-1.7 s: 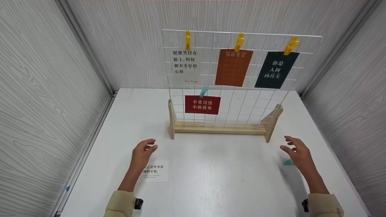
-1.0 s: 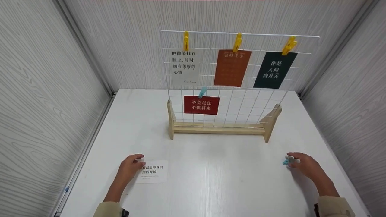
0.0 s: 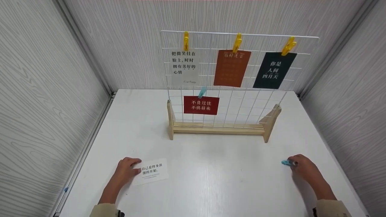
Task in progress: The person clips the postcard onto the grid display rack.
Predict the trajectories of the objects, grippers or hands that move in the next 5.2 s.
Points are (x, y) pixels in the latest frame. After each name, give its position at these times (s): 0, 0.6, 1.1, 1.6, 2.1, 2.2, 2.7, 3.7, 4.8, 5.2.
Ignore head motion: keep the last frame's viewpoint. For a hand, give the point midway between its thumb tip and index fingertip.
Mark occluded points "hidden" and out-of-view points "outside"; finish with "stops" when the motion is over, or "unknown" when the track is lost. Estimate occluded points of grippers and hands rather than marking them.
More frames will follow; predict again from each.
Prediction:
white postcard with black text: (151, 171) (151, 167) (156, 160) (164, 161) (170, 160) (172, 160) (175, 158) (188, 156) (215, 146) (223, 141)
light blue clothespin: (288, 163) (284, 161) (285, 155) (285, 152) (284, 154) (283, 155) (280, 155) (275, 156) (270, 143) (264, 137)
left hand: (138, 163) (137, 160) (138, 153) (145, 152) (152, 151) (153, 151) (156, 151) (170, 146) (197, 136) (205, 130)
right hand: (287, 161) (284, 159) (286, 151) (287, 146) (284, 146) (283, 146) (278, 147) (274, 147) (268, 135) (263, 130)

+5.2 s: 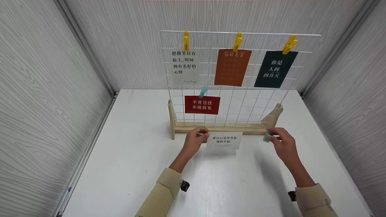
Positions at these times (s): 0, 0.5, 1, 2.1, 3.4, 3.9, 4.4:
white postcard with black text: (224, 140) (232, 132) (239, 124) (246, 108) stops
light blue clothespin: (266, 137) (263, 127) (259, 117) (257, 97) (254, 96) stops
left hand: (207, 130) (215, 122) (222, 114) (231, 98) stops
right hand: (264, 130) (262, 121) (259, 112) (257, 91) (254, 89) stops

